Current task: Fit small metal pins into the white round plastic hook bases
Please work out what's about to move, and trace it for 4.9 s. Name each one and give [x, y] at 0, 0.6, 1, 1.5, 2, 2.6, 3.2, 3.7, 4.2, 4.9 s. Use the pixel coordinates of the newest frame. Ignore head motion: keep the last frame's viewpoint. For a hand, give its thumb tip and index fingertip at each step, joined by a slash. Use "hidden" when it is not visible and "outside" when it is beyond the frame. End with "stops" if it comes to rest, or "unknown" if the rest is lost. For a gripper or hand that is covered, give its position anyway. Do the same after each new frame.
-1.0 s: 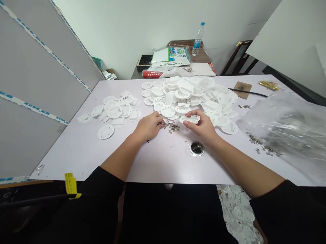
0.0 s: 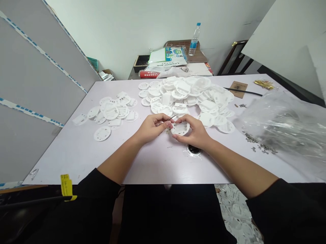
white round plastic hook base: [180, 128] [181, 129] [180, 132] [179, 134] [180, 134] [182, 134] [182, 136] [182, 136] [182, 136] [182, 133]
thin dark metal pick tool: [170, 119] [168, 124] [168, 129] [168, 131] [168, 131] [168, 131] [173, 137] [173, 137] [174, 138] [173, 134]
left hand: [173, 123]/[173, 123] [175, 131]/[173, 130] [172, 132]/[172, 132] [172, 134]/[173, 134] [175, 135]/[172, 134] [178, 137]/[171, 132] [168, 136]/[174, 138] [169, 136]/[174, 138] [169, 136]/[173, 139] [169, 134]/[173, 135]
right hand: [174, 137]/[177, 124] [173, 138]/[177, 125] [173, 140]/[175, 127] [174, 141]/[175, 130] [174, 142]/[176, 129] [175, 141]/[176, 128] [179, 144]/[184, 135] [178, 144]/[184, 135] [178, 144]/[183, 135] [178, 141]/[184, 132]

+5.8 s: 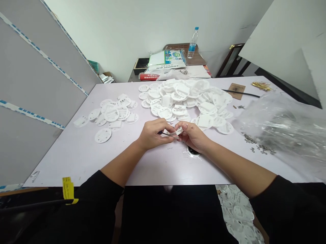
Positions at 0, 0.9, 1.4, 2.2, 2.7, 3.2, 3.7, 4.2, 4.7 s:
white round plastic hook base: [177, 131] [176, 126] [163, 122] [146, 118] stops
white round plastic hook base: [132, 118] [132, 118] hidden hidden hidden hidden [164, 116] [181, 125] [186, 118]
thin dark metal pick tool: [166, 134] [162, 131] [147, 120] [135, 113] [134, 116] [134, 118] [148, 123] [162, 128] [173, 129]
left hand: [175, 136]/[173, 134] [170, 129]/[167, 128] [147, 121]/[147, 120] [135, 116]/[132, 114] [137, 120]/[131, 119] [136, 121]/[130, 119] [157, 115]/[155, 118] [166, 130]/[168, 130] [173, 131]/[175, 129]
right hand: [181, 124]/[176, 130] [182, 119]/[173, 131] [182, 122]/[177, 122] [181, 122]/[176, 124] [182, 123]/[177, 125] [182, 123]/[177, 126] [177, 129]/[174, 121] [181, 121]/[185, 127] [186, 115]/[187, 118]

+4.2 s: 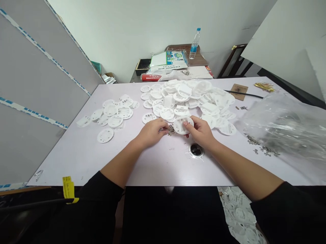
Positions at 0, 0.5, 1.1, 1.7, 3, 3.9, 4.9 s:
white round plastic hook base: [183, 125] [189, 119] [189, 119] [183, 124] [183, 125] [182, 126] [179, 124]
thin dark metal pick tool: [165, 129] [175, 130] [179, 129] [170, 117] [170, 118] [169, 120] [168, 121]
left hand: [168, 131]/[170, 130] [175, 131]/[177, 130] [175, 130]/[172, 132] [175, 121]/[172, 123] [174, 123]/[174, 123] [173, 124]/[171, 124] [171, 123]/[169, 125]
right hand: [183, 121]/[187, 128] [189, 116]/[190, 119] [189, 115]/[189, 118] [181, 123]/[182, 123] [180, 126]/[182, 120] stops

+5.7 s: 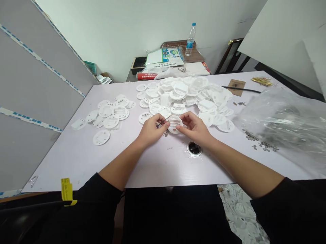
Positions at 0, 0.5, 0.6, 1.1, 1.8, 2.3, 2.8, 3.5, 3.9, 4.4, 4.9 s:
white round plastic hook base: [175, 124] [175, 124] [176, 124] [176, 125] [182, 128] [180, 134] stops
thin dark metal pick tool: [166, 119] [166, 117] [166, 117] [167, 119] [170, 124] [172, 132] stops
left hand: [170, 123]/[165, 125] [171, 121]/[167, 122] [172, 121]/[167, 122] [171, 122]/[167, 123] [173, 125]/[172, 125] [166, 132]/[171, 134] [167, 133]/[171, 135] [167, 133]/[171, 136] [167, 134]/[170, 136] [168, 134]/[171, 138] [168, 132]/[171, 134]
right hand: [176, 127]/[180, 121] [177, 126]/[181, 121] [178, 126]/[181, 121] [179, 126]/[181, 120] [174, 138]/[176, 117] [179, 143]/[176, 131] stops

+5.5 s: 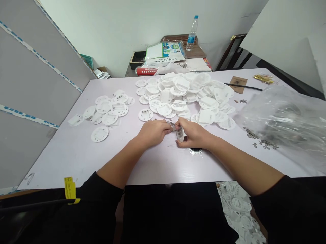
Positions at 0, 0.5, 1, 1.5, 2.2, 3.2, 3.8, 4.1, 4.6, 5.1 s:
white round plastic hook base: [180, 134] [181, 130] [179, 126] [178, 127] [177, 122] [185, 120] [185, 121] [184, 122] [183, 126] [183, 128]
thin dark metal pick tool: [173, 131] [170, 124] [169, 128] [168, 134] [167, 127] [157, 122] [156, 120] [161, 120] [168, 126] [168, 128]
left hand: [168, 130]/[172, 132] [167, 126]/[167, 130] [177, 131]/[177, 127] [178, 134]/[174, 131] [172, 126]/[172, 123] [156, 125]/[156, 125] [160, 123]/[157, 124] [167, 123]/[165, 122] [175, 130]/[175, 128] [176, 130]/[175, 129]
right hand: [180, 142]/[178, 131] [177, 140]/[179, 127] [185, 119]/[178, 124] [183, 118]/[177, 125] [184, 115]/[180, 121] [176, 128]/[183, 116] [176, 129]/[183, 117] [176, 132]/[181, 119] [175, 137]/[178, 121] [175, 138]/[178, 123]

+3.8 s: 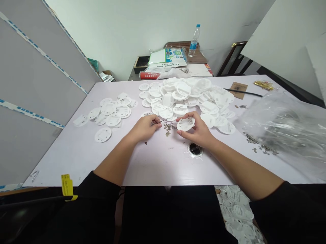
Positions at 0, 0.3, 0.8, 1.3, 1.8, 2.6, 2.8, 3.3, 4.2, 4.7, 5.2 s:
white round plastic hook base: [186, 124] [185, 125] [184, 130] [184, 131] [184, 132] [183, 132] [183, 131] [183, 132] [184, 134] stops
thin dark metal pick tool: [158, 123] [163, 123] [169, 129] [169, 131] [170, 131] stops
left hand: [161, 125]/[159, 126] [168, 126]/[166, 125] [176, 133]/[176, 131] [177, 133]/[176, 132] [174, 133]/[177, 132] [174, 134]/[174, 132] [174, 133]/[174, 131] [174, 134]/[176, 132] [177, 135]/[176, 133] [178, 136]/[173, 131] [180, 137]/[171, 132]
right hand: [177, 132]/[184, 121] [177, 135]/[182, 122] [176, 140]/[179, 124] [176, 140]/[179, 126] [176, 141]/[178, 127] [176, 141]/[178, 126] [176, 140]/[179, 126] [176, 140]/[178, 127] [176, 144]/[178, 129] [176, 145]/[180, 129] [176, 146]/[181, 128]

